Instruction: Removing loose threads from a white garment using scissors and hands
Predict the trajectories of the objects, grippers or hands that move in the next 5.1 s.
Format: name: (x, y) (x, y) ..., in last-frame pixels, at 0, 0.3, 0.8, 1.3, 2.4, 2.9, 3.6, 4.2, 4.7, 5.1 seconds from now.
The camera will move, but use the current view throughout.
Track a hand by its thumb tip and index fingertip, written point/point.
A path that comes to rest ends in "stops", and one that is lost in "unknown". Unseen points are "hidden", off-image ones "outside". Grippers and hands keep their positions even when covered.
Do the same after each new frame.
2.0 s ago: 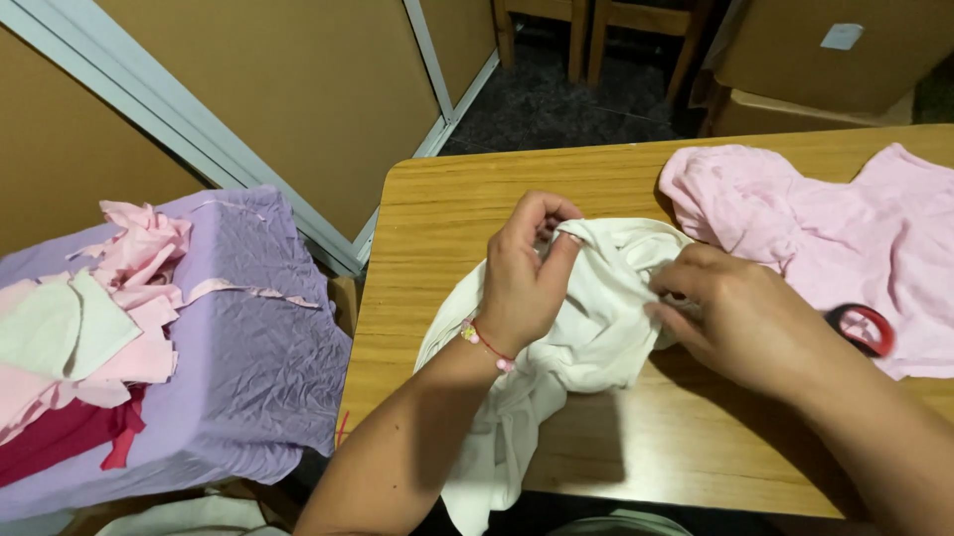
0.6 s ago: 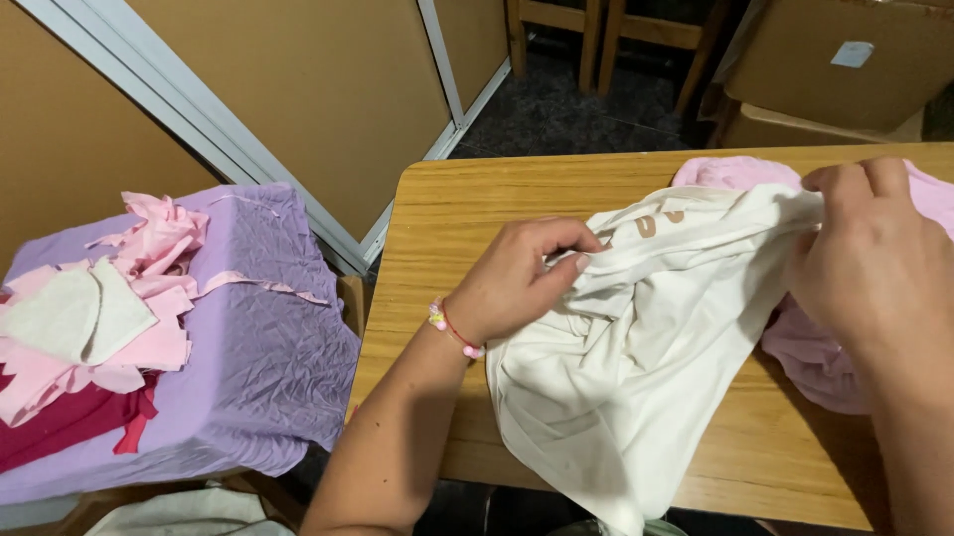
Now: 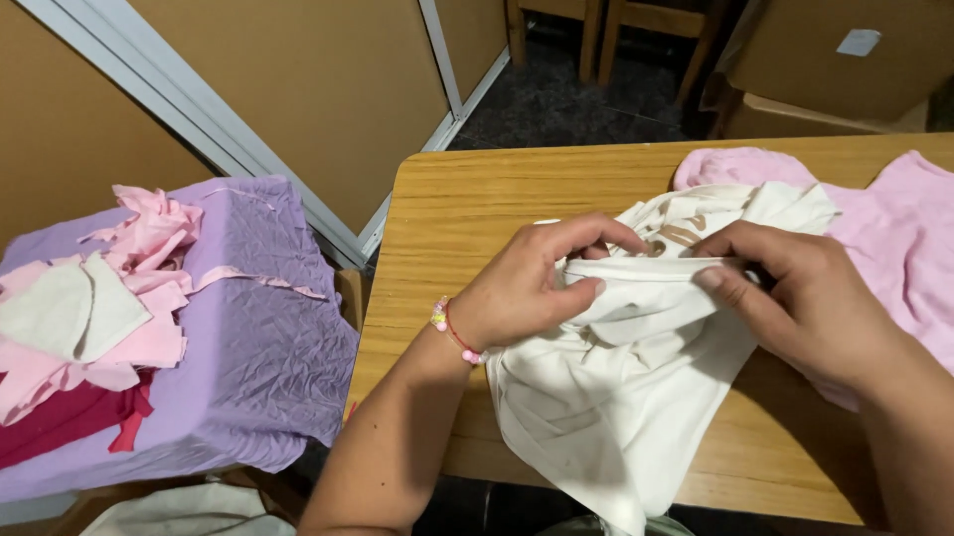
white garment: (641, 339) (644, 338) (640, 332) (644, 329) (665, 371) (638, 345) (636, 348) (634, 342) stops
scissors with black and red handles: hidden hidden hidden hidden outside (763, 220) (794, 257) (760, 290) (807, 277) (793, 305)
left hand: (591, 287)/(640, 252) (615, 276)/(633, 258) (601, 241)/(555, 280) (619, 253)/(619, 259) (669, 390)/(643, 374) (632, 270)/(628, 265) (636, 283)/(643, 229) (611, 270)/(631, 237) (623, 280)/(630, 217) (615, 266)/(625, 233)
right hand: (705, 273)/(696, 271) (694, 282)/(687, 275) (740, 247)/(737, 261) (715, 272)/(709, 273) (761, 219)/(731, 212) (773, 75)/(752, 30) (770, 261)/(758, 251) (749, 309)/(747, 270) (785, 352)/(724, 280) (773, 389)/(704, 302)

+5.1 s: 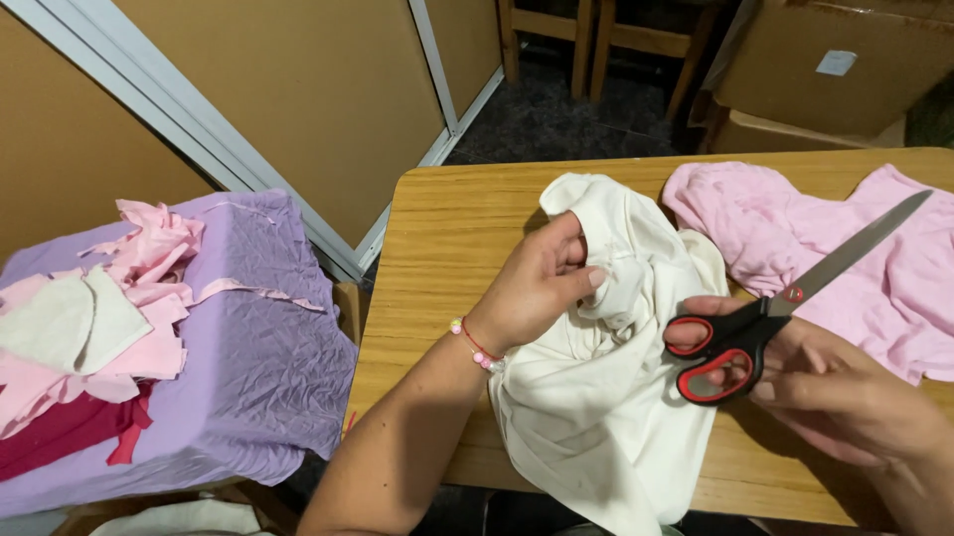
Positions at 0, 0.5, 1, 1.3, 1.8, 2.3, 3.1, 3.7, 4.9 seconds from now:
scissors with black and red handles: (775, 308) (757, 257) (719, 257) (734, 307) (768, 277) (672, 226) (665, 239) (682, 243) (705, 327)
left hand: (606, 273)/(615, 242) (605, 281)/(610, 233) (605, 268)/(597, 276) (604, 258)/(598, 267) (608, 291)/(614, 258) (620, 275)/(583, 295) (639, 284)/(636, 288) (644, 297)/(644, 282) (621, 275)/(614, 242)
right hand: (759, 389)/(692, 307) (744, 329)/(704, 301) (704, 331)/(681, 299) (792, 361)/(700, 367) (720, 359)/(705, 307) (635, 286)/(643, 252) (646, 299)/(654, 252) (663, 291)/(667, 254) (739, 388)/(738, 332)

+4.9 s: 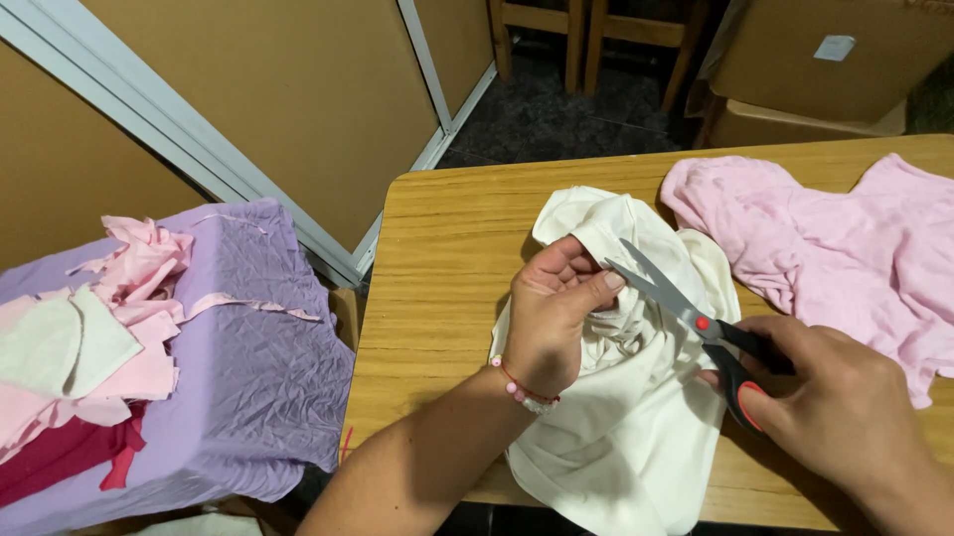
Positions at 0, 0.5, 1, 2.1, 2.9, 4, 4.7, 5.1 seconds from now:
scissors with black and red handles: (708, 328) (695, 327) (688, 322) (688, 318) (691, 315) (718, 252) (755, 414) (745, 419)
left hand: (619, 278)/(611, 245) (634, 289)/(624, 260) (644, 296)/(629, 282) (648, 302)/(637, 278) (640, 293)/(635, 270) (663, 310)/(658, 305) (651, 302)/(647, 274) (651, 304)/(649, 277)
right hand: (744, 389)/(742, 331) (696, 387)/(719, 337) (678, 386)/(701, 322) (675, 372)/(705, 326) (684, 380)/(713, 328) (677, 311)/(690, 267) (830, 504)/(729, 473) (819, 507)/(727, 481)

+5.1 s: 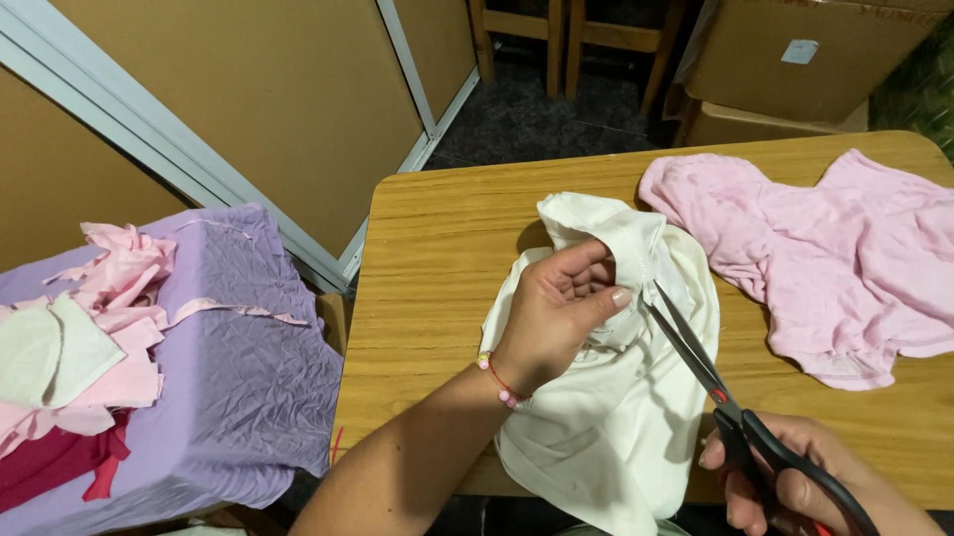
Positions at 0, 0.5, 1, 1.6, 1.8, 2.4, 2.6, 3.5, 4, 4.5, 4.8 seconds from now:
scissors with black and red handles: (724, 404) (715, 387) (701, 368) (702, 366) (706, 367) (704, 365) (702, 362) (696, 374) (692, 369) stops
left hand: (631, 295)/(629, 268) (648, 314)/(649, 261) (657, 331)/(640, 245) (659, 332)/(657, 256) (660, 333)/(658, 256) (661, 338)/(646, 300) (662, 337)/(630, 309) (644, 303)/(627, 288) (643, 307)/(618, 293) (648, 316)/(628, 302) (648, 319)/(635, 298)
right hand: (794, 483)/(710, 465) (765, 464)/(687, 438) (731, 445)/(674, 404) (732, 445)/(680, 404) (733, 447)/(684, 406) (744, 441)/(677, 405) (731, 442)/(686, 398) (697, 452)/(684, 412) (722, 448)/(677, 410) (720, 440)/(669, 400) (716, 439)/(671, 407)

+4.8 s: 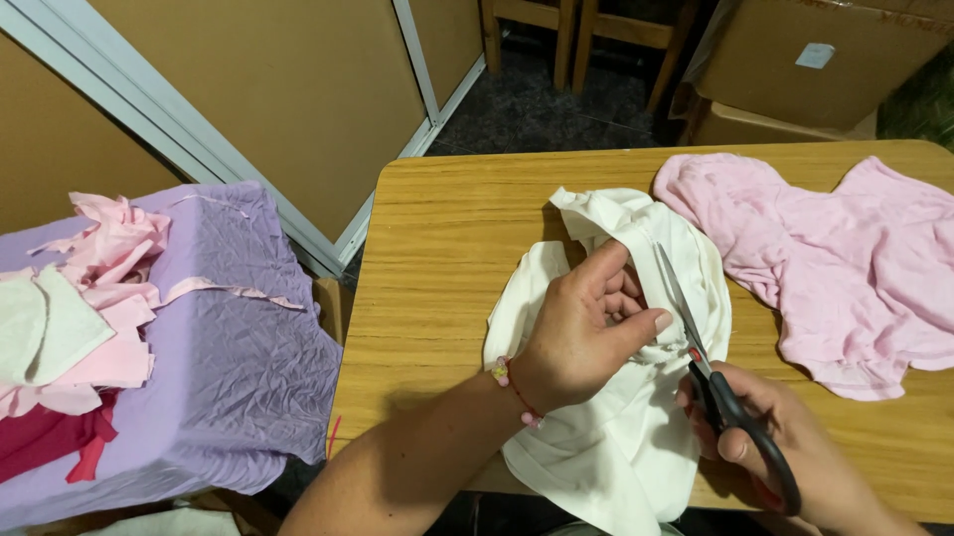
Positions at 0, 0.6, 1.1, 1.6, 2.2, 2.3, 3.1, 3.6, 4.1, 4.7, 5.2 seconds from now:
left hand: (667, 317)/(655, 296) (668, 322)/(665, 279) (666, 330)/(656, 274) (666, 311)/(633, 296) (652, 296)/(637, 266) (656, 300)/(640, 267) (658, 301)/(643, 267) (660, 304)/(649, 264) (663, 310)/(653, 262) (669, 322)/(657, 269) (668, 323)/(639, 264)
right hand: (729, 442)/(679, 407) (720, 450)/(683, 417) (724, 447)/(681, 403) (715, 440)/(690, 412) (746, 455)/(682, 413) (740, 453)/(678, 407) (725, 445)/(676, 400) (725, 446)/(676, 412) (722, 440)/(678, 400) (733, 444)/(682, 402) (724, 439)/(684, 410)

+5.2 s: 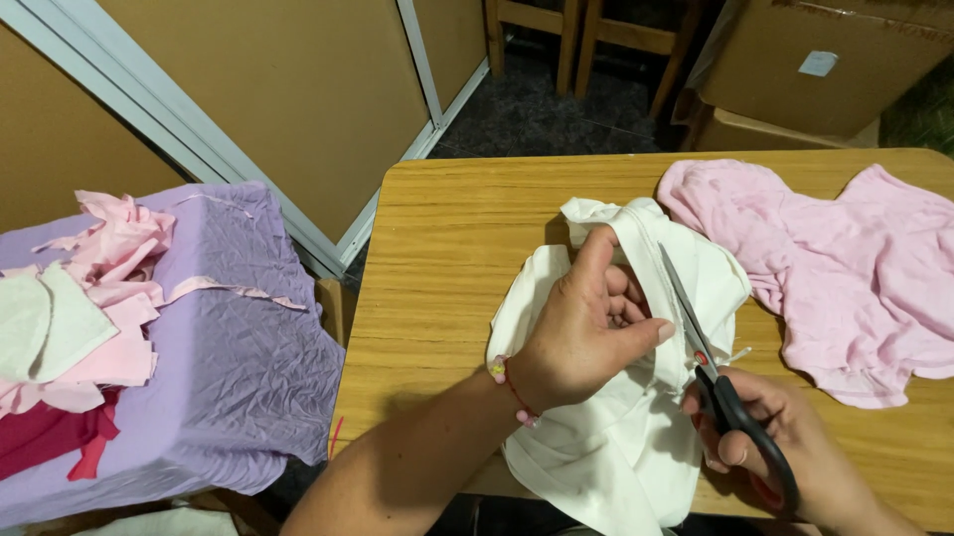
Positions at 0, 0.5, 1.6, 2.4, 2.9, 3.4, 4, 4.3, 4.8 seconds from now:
white garment: (634, 368) (625, 354) (614, 350) (667, 240) (662, 236) (655, 239) stops
scissors with black and red handles: (707, 368) (732, 397) (689, 173) (915, 207) (759, 378) (720, 413) (711, 416) (698, 394) (699, 384)
left hand: (672, 328)/(644, 269) (637, 275)/(624, 217) (592, 227)/(606, 293) (701, 364)/(648, 337) (608, 304)/(627, 246) (622, 305)/(611, 181) (630, 314)/(618, 179) (626, 330)/(646, 195) (636, 333)/(648, 197)
right hand: (727, 445)/(687, 416) (790, 483)/(710, 443) (649, 235)/(666, 206) (804, 273)/(829, 232) (820, 470)/(716, 431) (775, 500)/(703, 458) (745, 499)/(665, 439) (698, 477)/(676, 428) (680, 462)/(696, 414)

